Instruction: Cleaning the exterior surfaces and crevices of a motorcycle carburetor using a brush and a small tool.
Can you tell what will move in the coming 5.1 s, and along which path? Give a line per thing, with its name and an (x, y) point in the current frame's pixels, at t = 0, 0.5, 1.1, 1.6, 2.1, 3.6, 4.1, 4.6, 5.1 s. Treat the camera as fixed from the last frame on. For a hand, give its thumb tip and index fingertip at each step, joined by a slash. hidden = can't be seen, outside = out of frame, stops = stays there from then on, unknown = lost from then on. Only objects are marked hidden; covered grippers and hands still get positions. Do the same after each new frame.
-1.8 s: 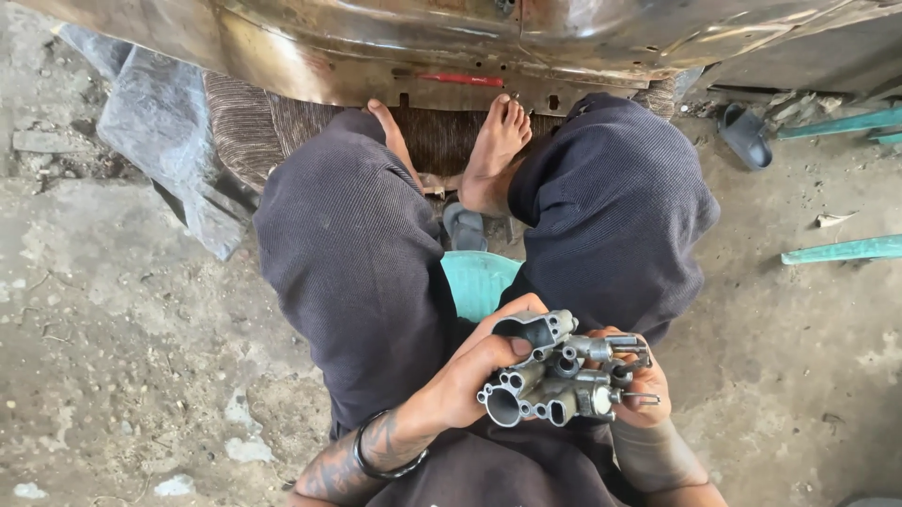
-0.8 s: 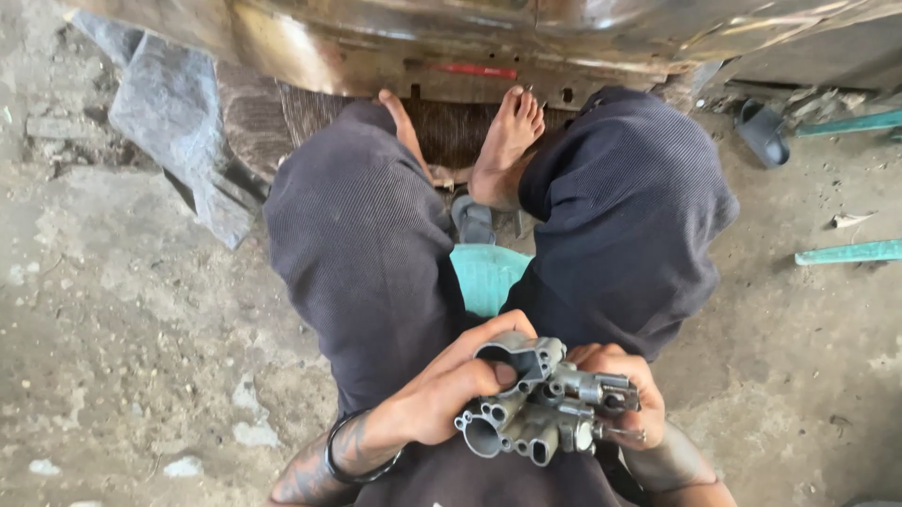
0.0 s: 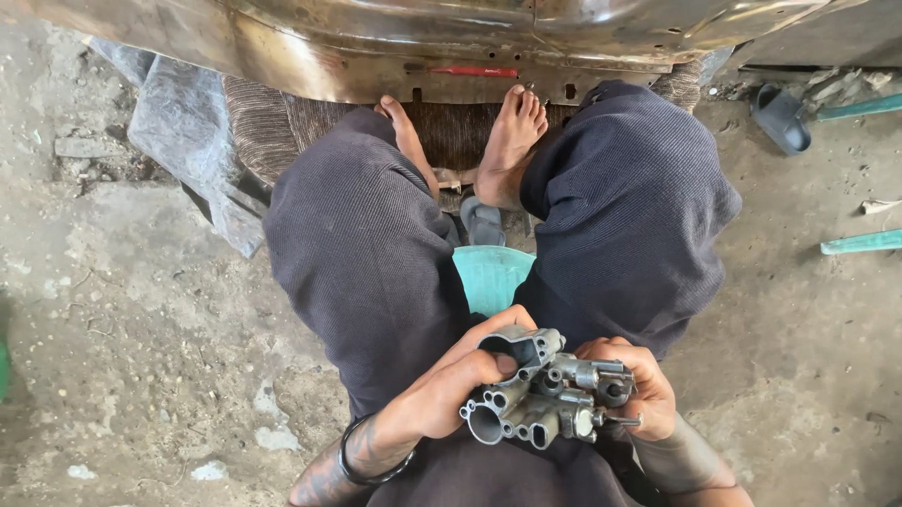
gray metal carburetor body: (530, 390) (529, 384) (533, 377) (531, 375) (534, 376) (534, 377) (526, 371) (492, 347) (471, 328)
small dark cylindrical part with pin: (613, 390) (610, 385) (610, 379) (608, 377) (610, 379) (613, 380) (598, 368) (596, 360) (639, 346)
left hand: (513, 364)/(520, 367) (513, 357)/(523, 362) (513, 352)/(523, 360) (511, 351)/(518, 367) (516, 349)/(522, 363) (517, 350)/(523, 370) (512, 344)/(523, 355) (470, 319)/(516, 316) (449, 318)/(468, 294)
right hand: (634, 415)/(595, 397) (635, 409)/(600, 396) (634, 408)/(591, 387) (634, 409)/(592, 387) (634, 411)/(594, 389) (649, 411)/(599, 393) (612, 388)/(584, 380) (613, 376)/(585, 374) (662, 354)/(609, 347)

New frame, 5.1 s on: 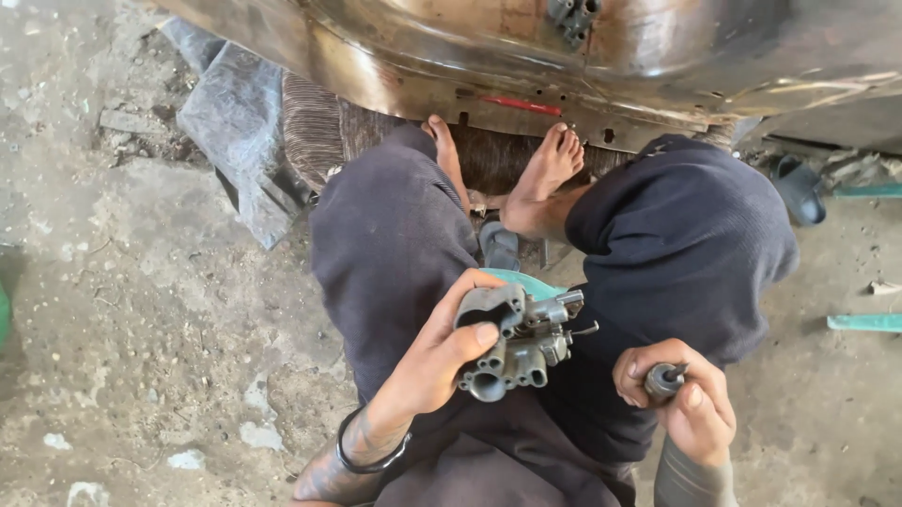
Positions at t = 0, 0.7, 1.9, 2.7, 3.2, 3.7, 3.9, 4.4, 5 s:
gray metal carburetor body: (513, 338) (443, 249) (392, 201) (406, 214) (397, 208) (396, 213) (398, 202) (485, 195) (514, 247)
red toothbrush: (513, 103) (513, 103) (513, 103) (501, 118) outside outside outside (759, 22) (783, 14)
small dark cylindrical part with pin: (664, 380) (641, 245) (510, 102) (510, 102) hidden hidden hidden hidden hidden
left hand: (496, 325)/(511, 306) (398, 241)/(452, 213) (357, 195)/(390, 180) (373, 208)/(398, 181) (363, 203)/(391, 182) (358, 213)/(385, 190) (363, 201)/(393, 175) (411, 201)/(480, 114) (435, 202)/(551, 180)
right hand: (692, 388)/(635, 378) (652, 222)/(624, 229) (513, 118)/(514, 104) (511, 119)/(522, 114) outside outside outside (793, 20)/(781, 26) (850, 33)/(830, 40)

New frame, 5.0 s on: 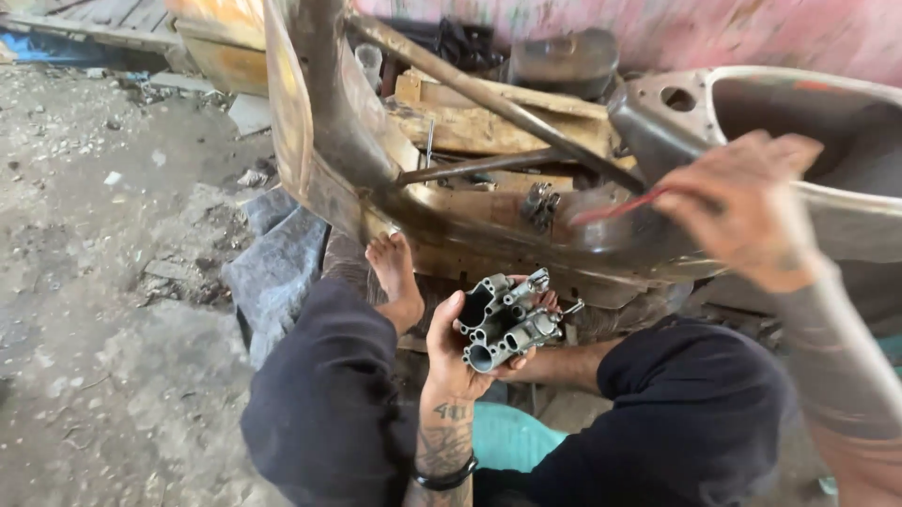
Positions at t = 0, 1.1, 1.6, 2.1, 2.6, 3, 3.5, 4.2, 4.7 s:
gray metal carburetor body: (507, 321) (543, 332) (526, 305) (498, 254) (492, 201) (529, 185) (533, 221) (500, 204) (501, 180)
red toothbrush: (627, 207) (658, 221) (610, 271) (582, 243) (586, 207) (643, 167) (610, 182) (564, 206) (596, 178)
left hand: (460, 290)/(527, 283) (540, 368)/(541, 300) (553, 338)/(535, 289) (514, 283)/(499, 245) (495, 223)/(506, 210) (531, 210)/(533, 200) (542, 247)/(528, 228) (475, 220)/(485, 185) (474, 194)/(491, 162)
right hand: (655, 215)/(652, 218) (682, 226)/(688, 230) (631, 259)/(641, 247) (606, 225)/(619, 213) (610, 192)/(612, 190) (660, 173)/(668, 166) (623, 189)/(622, 187) (589, 195)/(586, 199) (607, 176)/(609, 179)

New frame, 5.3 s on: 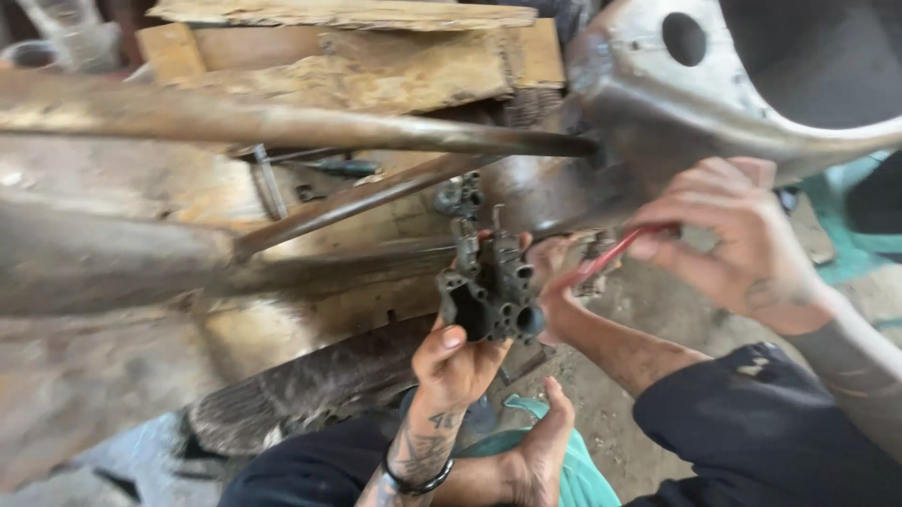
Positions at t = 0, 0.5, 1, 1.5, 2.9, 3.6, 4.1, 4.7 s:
gray metal carburetor body: (489, 289) (492, 288) (492, 293) (454, 291) (423, 292) (412, 285) (425, 285) (416, 282)
red toothbrush: (606, 258) (590, 234) (600, 230) (585, 263) (508, 292) (502, 281) (509, 277) (510, 282)
left hand: (462, 329)/(485, 234) (455, 319)/(488, 242) (453, 312)/(477, 245) (433, 333)/(432, 239) (448, 338)/(400, 255) (431, 323)/(378, 255) (446, 322)/(391, 255) (444, 321)/(387, 253)
right hand: (624, 246)/(622, 233) (616, 243)/(616, 230) (615, 244)/(618, 227) (611, 271)/(611, 251) (553, 304)/(603, 321) (544, 284)/(543, 272) (553, 281)/(550, 271) (544, 285)/(548, 270)

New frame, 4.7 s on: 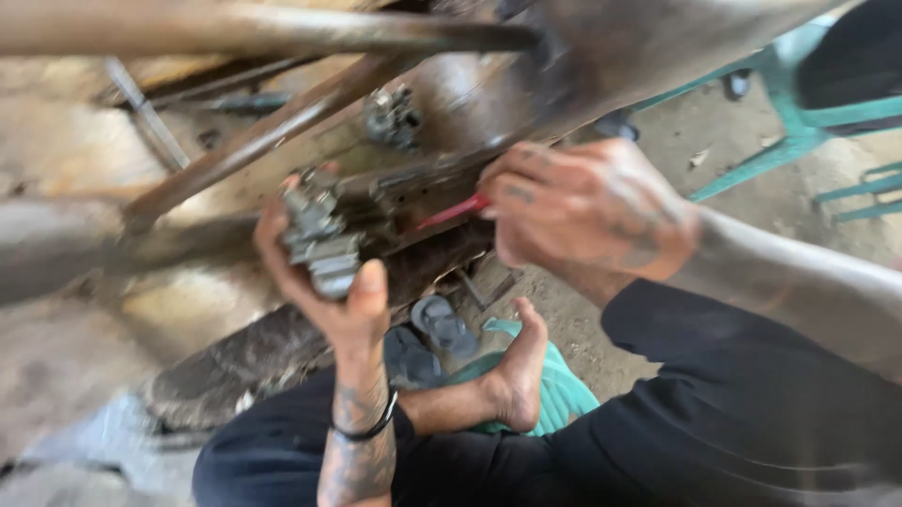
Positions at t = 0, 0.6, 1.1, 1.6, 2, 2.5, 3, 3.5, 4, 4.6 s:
gray metal carburetor body: (333, 232) (337, 234) (386, 238) (400, 255) (405, 280) (413, 285) (391, 311) (400, 332) (406, 324) (410, 321)
red toothbrush: (451, 214) (536, 185) (497, 248) (525, 225) (521, 188) (530, 182) (530, 211) (539, 234) (549, 226) (544, 204)
left hand: (372, 275)/(290, 202) (327, 279)/(305, 185) (350, 256)/(380, 178) (360, 283)/(399, 188) (361, 321)/(401, 201) (359, 323)/(406, 217) (329, 356)/(419, 253) (357, 393)/(432, 262) (380, 401)/(428, 251) (376, 397)/(428, 253)
right hand: (491, 212)/(492, 194) (561, 204)/(543, 217) (527, 221)/(518, 191) (550, 194)/(545, 168) (550, 189)/(538, 157) (562, 189)/(545, 166) (563, 207)/(537, 177) (569, 223)/(541, 189) (578, 210)/(553, 179) (567, 213)/(546, 186)

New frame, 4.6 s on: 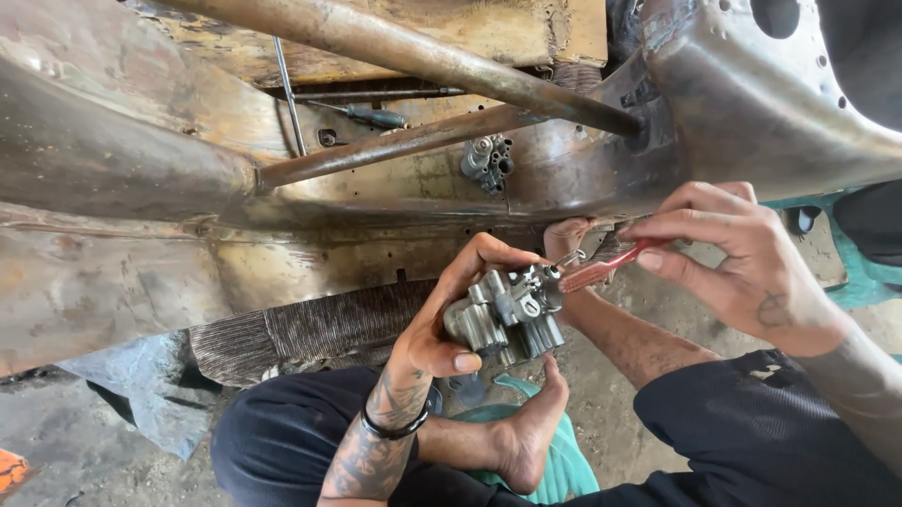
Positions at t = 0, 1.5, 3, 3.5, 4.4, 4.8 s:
gray metal carburetor body: (507, 313) (500, 296) (547, 292) (540, 279) (531, 266) (543, 273)
red toothbrush: (620, 261) (629, 268) (625, 250) (626, 252) (648, 257) (654, 241)
left hand: (472, 362)/(529, 266) (476, 340)/(518, 246) (569, 329)/(537, 271) (555, 305)/(526, 267) (542, 292)/(538, 244) (544, 297)/(557, 247)
right hand: (641, 273)/(626, 245) (650, 259)/(652, 223) (654, 257)/(653, 221) (657, 258)/(661, 223) (692, 256)/(694, 221) (675, 246)/(682, 215)

